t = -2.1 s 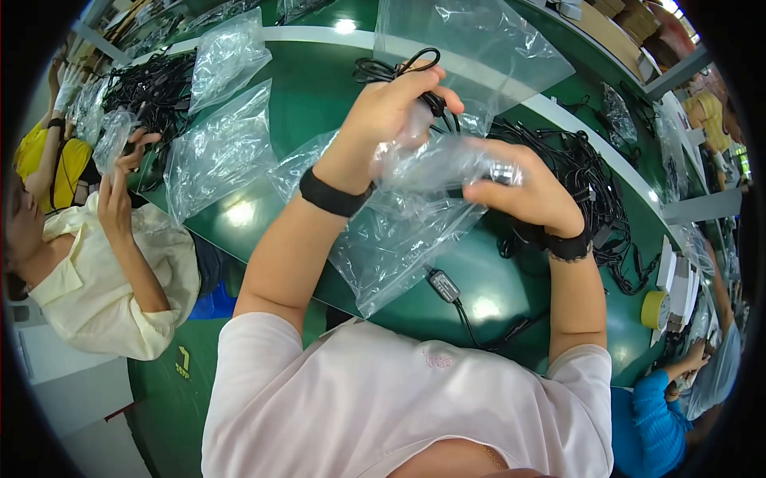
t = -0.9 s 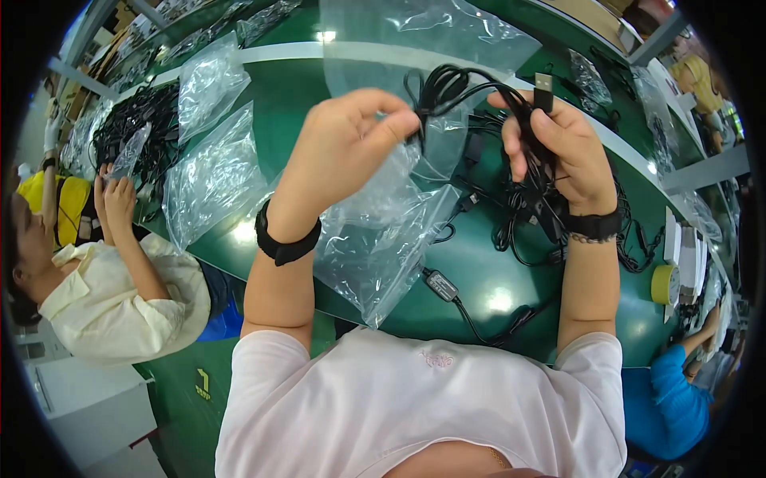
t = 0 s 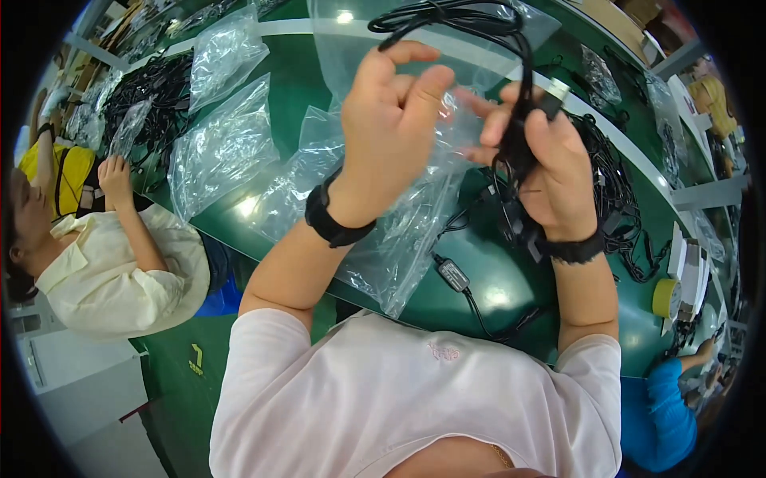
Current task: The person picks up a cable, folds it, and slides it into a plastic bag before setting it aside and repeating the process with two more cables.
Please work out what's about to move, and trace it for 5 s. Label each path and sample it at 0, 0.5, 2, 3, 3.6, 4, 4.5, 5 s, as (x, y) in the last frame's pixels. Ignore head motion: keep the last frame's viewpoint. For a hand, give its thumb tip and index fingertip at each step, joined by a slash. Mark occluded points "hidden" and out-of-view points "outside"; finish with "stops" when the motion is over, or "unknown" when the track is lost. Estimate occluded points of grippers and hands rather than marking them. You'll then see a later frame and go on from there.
black USB cable: (497, 48) (517, 49) (462, 121) (434, 91) (452, 105) (507, 131) (516, 126) (506, 107)
small clear plastic bag: (445, 131) (471, 109) (359, 44) (368, 54) (428, 83) (448, 91) (482, 97) (483, 84)
left hand: (454, 81)/(426, 59) (450, 108)/(453, 108) (426, 92)/(425, 82) (450, 121)/(479, 114) (498, 167)/(524, 163) (479, 149)/(510, 142) (502, 137)/(508, 136) (484, 128)/(487, 117)
right hand: (541, 110)/(497, 88) (546, 93)/(521, 70) (503, 147)/(491, 119) (492, 152)/(479, 133) (481, 145)/(469, 109) (518, 136)/(488, 101) (544, 136)/(496, 84) (555, 163)/(496, 70)

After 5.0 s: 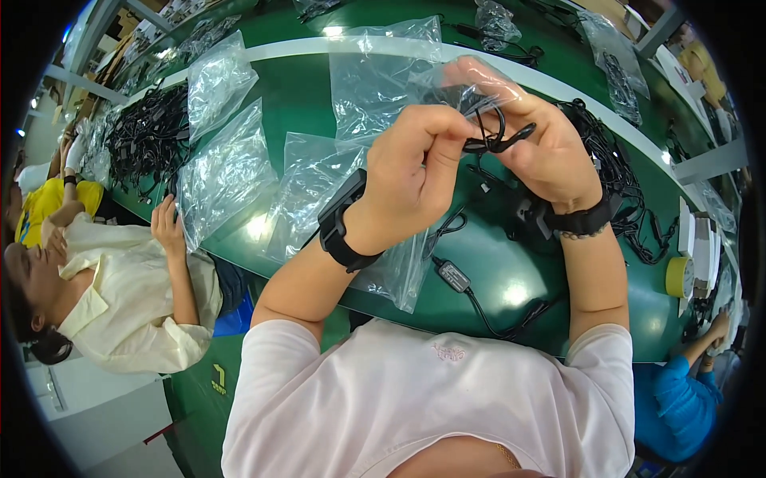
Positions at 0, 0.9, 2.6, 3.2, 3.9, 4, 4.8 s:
black USB cable: (467, 114) (462, 121) (306, 26) (306, 26) (306, 26) (306, 26) hidden
small clear plastic bag: (443, 93) (465, 126) (306, 26) (306, 26) (306, 26) (306, 26) hidden
black USB cable: (548, 17) (548, 17) outside (445, 2) (352, 118) (376, 119) (480, 148)
left hand: (458, 134)/(457, 123) (432, 114)/(423, 97) (429, 124)/(423, 122) (383, 78)/(400, 66) (315, 77)/(305, 76) (330, 79)/(317, 72) (349, 209)/(337, 172)
right hand: (527, 161)/(465, 72) (462, 146)/(460, 53) outside outside (428, 107)/(416, 68) (400, 110)/(378, 81) (496, 158)/(478, 173)

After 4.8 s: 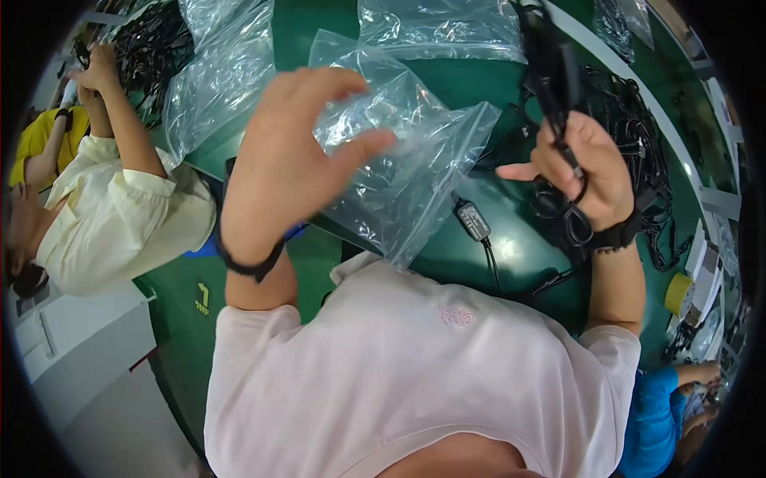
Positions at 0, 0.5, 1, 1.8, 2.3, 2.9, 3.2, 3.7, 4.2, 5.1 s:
black USB cable: (557, 108) (489, 104) (477, 109) hidden hidden hidden hidden (694, 67) (608, 49) (569, 54)
large crumpled clear zip bag: (395, 155) (390, 168) (393, 166) outside outside stops
left hand: (373, 141)/(364, 92) (385, 147)/(381, 128) (369, 126)/(364, 127) unknown
right hand: (577, 129)/(547, 136) (500, 120)/(480, 124) (493, 123)/(478, 126) unknown

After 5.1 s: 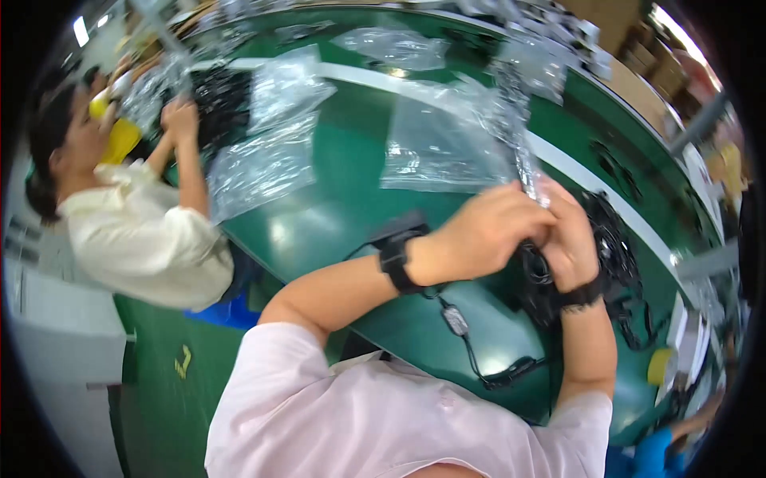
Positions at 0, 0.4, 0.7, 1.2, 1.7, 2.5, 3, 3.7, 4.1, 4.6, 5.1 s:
black USB cable: (524, 173) (530, 175) (525, 189) (519, 169) (509, 171) (588, 111) (580, 98) stops
small clear plastic bag: (497, 119) (505, 129) (508, 155) (496, 159) (498, 164) (588, 111) (580, 98) stops
large flat clear zip bag: (437, 141) (437, 141) (437, 141) (437, 141) (437, 141) (437, 141) (437, 141) (446, 116) (506, 75) (479, 53) (479, 53)
large clear bag filled with small bags: (535, 66) (535, 66) (535, 66) (535, 66) (535, 66) (535, 66) (489, 41) (588, 44) (670, 169) (602, 194) (501, 135)
small clear plastic bag: hidden hidden hidden hidden hidden hidden hidden hidden hidden (512, 169) (283, 161)
left hand: (522, 224)/(540, 217) (506, 196)/(517, 194) (516, 207)/(529, 209) (506, 191)/(519, 194) (502, 187)/(496, 168) (431, 137)/(426, 115) (411, 179)/(416, 145) (409, 145)/(409, 136) (493, 87)/(494, 69) (505, 122)/(520, 114) (249, 176)/(249, 167)
right hand: (537, 185)/(520, 167) (546, 239)/(531, 151) (534, 177)/(529, 160) (524, 206)/(533, 162) (521, 186)/(523, 177) (615, 84)/(620, 82) (505, 69)/(516, 59) (664, 60)/(662, 51) (723, 249)/(720, 234) (685, 188)/(680, 177) (521, 60)/(514, 56)

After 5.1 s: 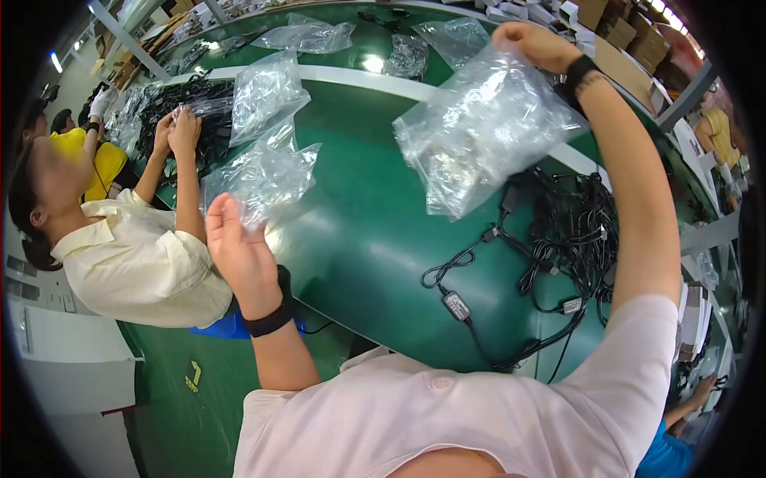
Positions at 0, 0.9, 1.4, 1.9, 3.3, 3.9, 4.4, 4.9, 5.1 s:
large clear bag filled with small bags: (488, 129) (462, 113) stops
small clear plastic bag: (269, 182) (429, 157) (501, 177) (437, 157) (522, 189) (520, 174) (511, 179) (521, 192) (509, 211)
black USB cable: hidden hidden hidden (548, 202) (587, 124) (554, 115) (513, 122) (512, 161) (499, 154)
left hand: (237, 202)/(237, 192) (393, 139)/(386, 126) (433, 161)/(426, 125) (395, 162)/(423, 138) (496, 127)/(507, 133) (468, 115)/(494, 131) (489, 128)/(482, 144) (486, 117)/(497, 134) (513, 143)/(494, 142)
right hand: (502, 50)/(494, 46) (496, 156)/(492, 110) (562, 175)/(564, 165) (583, 197)/(585, 171) (670, 162)/(658, 145) (628, 163)/(613, 140) (582, 190)/(606, 124) (531, 186)/(505, 165) (499, 220)/(492, 192)

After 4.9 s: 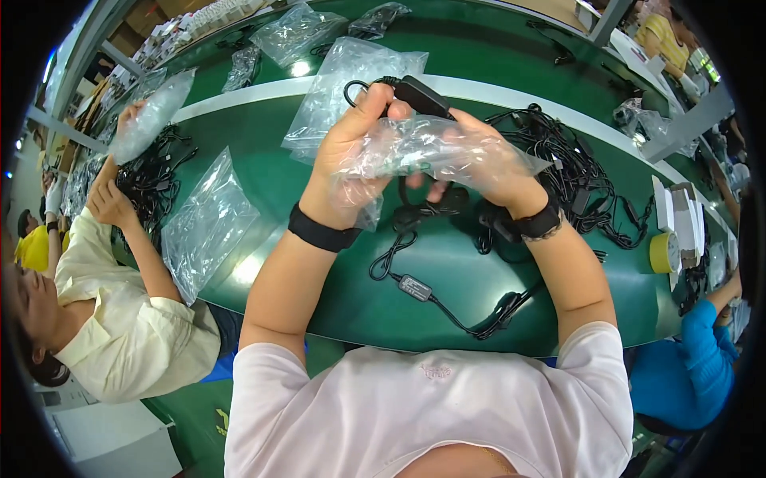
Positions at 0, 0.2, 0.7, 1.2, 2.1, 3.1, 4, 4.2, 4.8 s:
small clear plastic bag: (437, 149) (432, 173) (423, 199) (413, 168) (435, 195) (460, 220) (412, 185) (405, 170) (428, 210)
black USB cable: (419, 119) (405, 118) (417, 137) (438, 111) (402, 118) (457, 146) (344, 128) (348, 118) (377, 151)
left hand: (373, 85)/(392, 98) (412, 101)/(394, 106) (431, 146)/(402, 127) (408, 109)/(395, 80) (397, 100)/(416, 96) (461, 161)/(467, 117) (356, 93)/(377, 104) (328, 81)/(344, 85) (403, 123)/(408, 134)
right hand: (448, 139)/(419, 125) (428, 185)/(416, 158) (449, 170)/(407, 138) (454, 136)/(423, 121) (462, 143)/(419, 107) (458, 158)/(450, 138) (446, 177)/(417, 120) (458, 164)/(431, 101) (435, 193)/(407, 105)

